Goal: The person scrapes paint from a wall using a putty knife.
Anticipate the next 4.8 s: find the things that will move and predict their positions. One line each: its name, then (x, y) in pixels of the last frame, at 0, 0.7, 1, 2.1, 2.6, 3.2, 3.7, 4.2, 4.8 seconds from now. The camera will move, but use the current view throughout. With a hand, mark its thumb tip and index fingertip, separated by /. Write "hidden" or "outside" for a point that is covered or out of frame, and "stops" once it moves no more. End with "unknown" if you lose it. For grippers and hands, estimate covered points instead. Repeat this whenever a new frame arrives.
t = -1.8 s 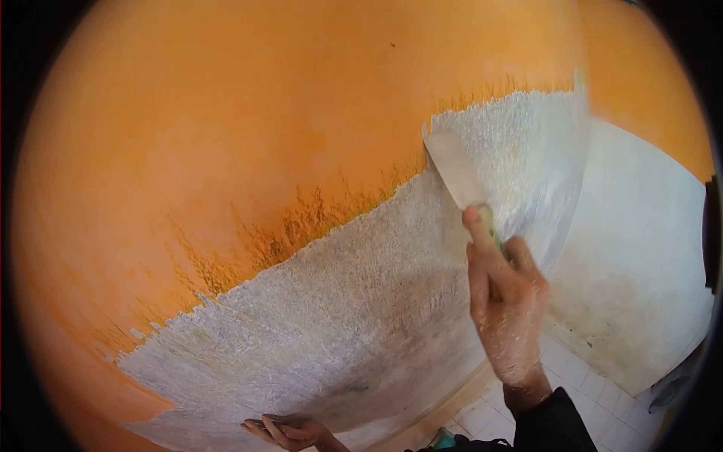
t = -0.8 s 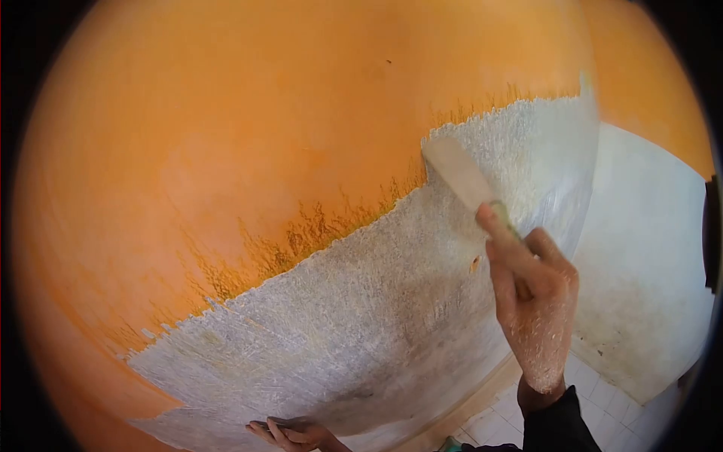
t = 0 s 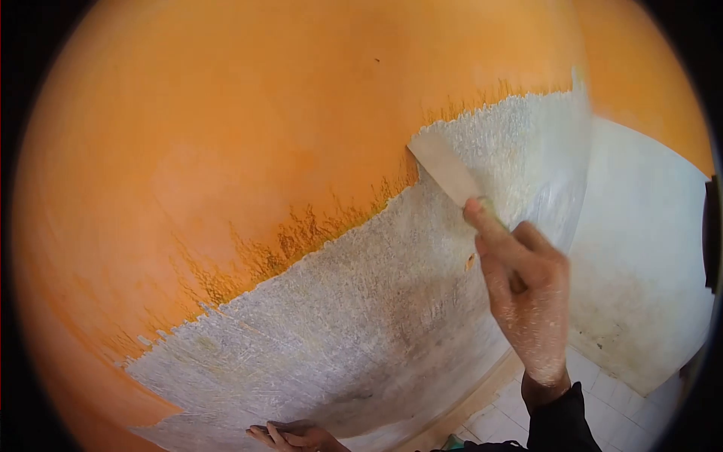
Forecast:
putty knife with green handle: (470, 195) (472, 230) (467, 226) (456, 254) (466, 248) (459, 249) (464, 233) (453, 235) (458, 217)
right hand: (492, 249)/(481, 200) (488, 290)/(477, 247) (476, 286)/(469, 239) (471, 299)/(460, 253) (480, 296)/(474, 250) (480, 303)/(463, 260) (482, 276)/(466, 239) (481, 286)/(464, 238) (479, 273)/(464, 235)

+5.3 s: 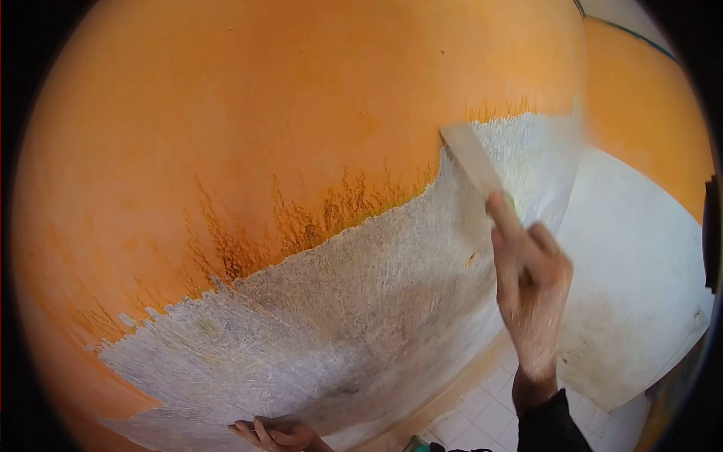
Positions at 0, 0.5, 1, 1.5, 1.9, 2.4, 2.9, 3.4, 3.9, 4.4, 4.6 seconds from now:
putty knife with green handle: (489, 186) (491, 202) (502, 189) (500, 192) (497, 192) (496, 200) (499, 194) (496, 188) (501, 234) (505, 232) (512, 217)
left hand: (269, 436)/(249, 417) (261, 421)/(258, 420) (268, 429)/(252, 418) (269, 437)/(251, 417) (272, 434)/(254, 415) stops
right hand: (503, 244)/(500, 206) (506, 255)/(505, 215) (512, 242)/(507, 200) (515, 255)/(506, 216) (512, 258)/(503, 214) (502, 261)/(496, 212) (504, 256)/(500, 210) (509, 248)/(504, 210) (510, 264)/(510, 228) (510, 265)/(511, 234) (517, 255)/(521, 222)

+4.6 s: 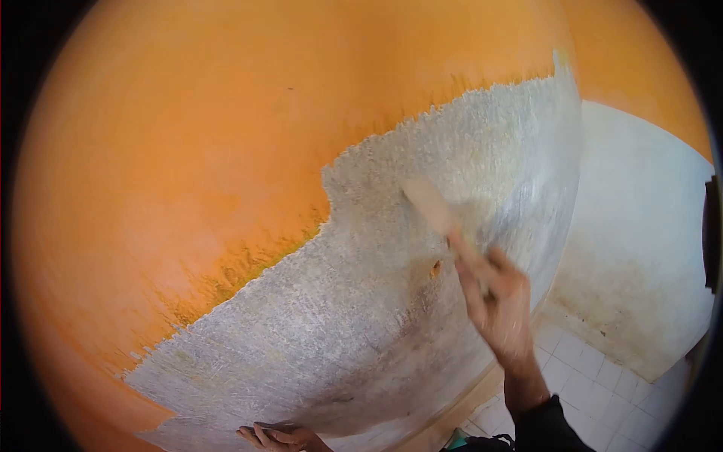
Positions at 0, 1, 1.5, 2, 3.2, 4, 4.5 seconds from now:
putty knife with green handle: (448, 227) (495, 179) (504, 202) (510, 220) (488, 268) (457, 261) (421, 308)
right hand: (464, 268)/(458, 232) (507, 205)/(499, 178) unknown

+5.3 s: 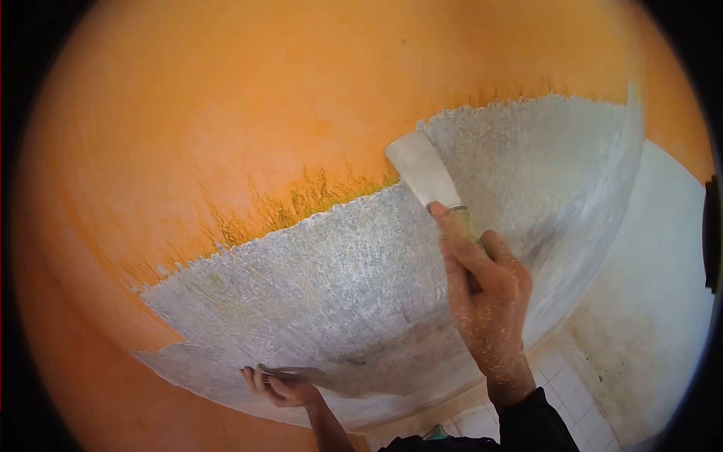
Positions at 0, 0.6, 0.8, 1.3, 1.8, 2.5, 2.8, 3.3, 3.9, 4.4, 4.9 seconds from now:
putty knife with green handle: (444, 203) (407, 289) (419, 305) (402, 249) (391, 268) (401, 250) (414, 249) (409, 255) (395, 274) (395, 272) (408, 258)
left hand: (271, 383)/(256, 368) (423, 324)/(388, 291) (441, 331)/(390, 294) (402, 294)/(388, 257) (405, 304)/(394, 267) (410, 283)/(394, 243) (420, 277)/(405, 245) (413, 285)/(399, 255) (405, 303)/(392, 273) (410, 303)/(396, 268) (418, 292)/(405, 263)
right hand: (448, 262)/(442, 221) (423, 326)/(440, 265) (462, 326)/(471, 275) (458, 296)/(473, 268) (460, 293)/(472, 267) (458, 297)/(473, 268) (456, 298)/(469, 268) (458, 301)/(467, 270) stops

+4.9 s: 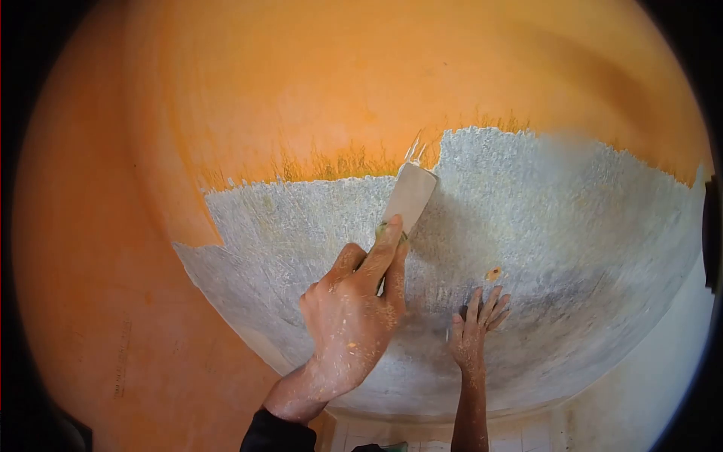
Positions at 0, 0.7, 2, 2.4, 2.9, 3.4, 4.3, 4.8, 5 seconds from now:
putty knife with green handle: (396, 224) (415, 193) (411, 211) (417, 207) (423, 200) (403, 258) (428, 236) (423, 228) (432, 237)
left hand: (396, 254)/(393, 226) (412, 236)/(409, 207) (399, 242)/(399, 212) (411, 236)/(409, 206) (415, 231)/(412, 200) (408, 279)/(414, 282) (408, 244)/(436, 270) (404, 243)/(431, 269) (414, 248)/(444, 274)

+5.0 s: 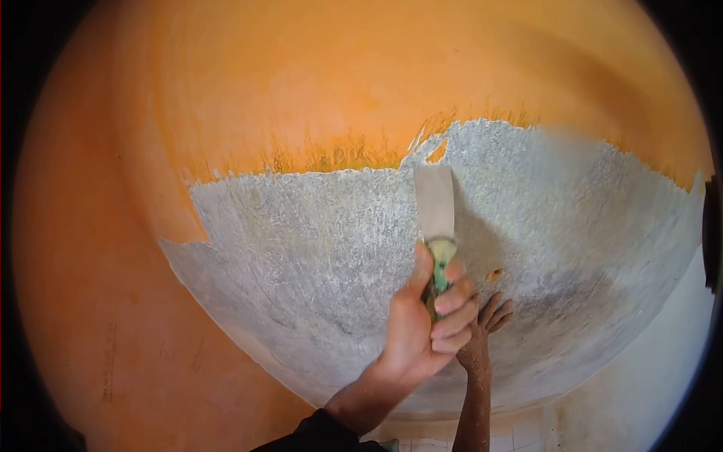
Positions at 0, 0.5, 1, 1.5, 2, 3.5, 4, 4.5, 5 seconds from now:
putty knife with green handle: (438, 237) (444, 232) (444, 237) (453, 235) (450, 226) (428, 217) (436, 228) (442, 210) (447, 184)
left hand: (418, 249)/(452, 278) (424, 244)/(457, 274) (424, 233)/(458, 263) (431, 231)/(465, 263) (427, 227)/(465, 253) (408, 224)/(438, 255) (414, 224)/(444, 252) (415, 222)/(445, 255) (420, 189)/(454, 222)

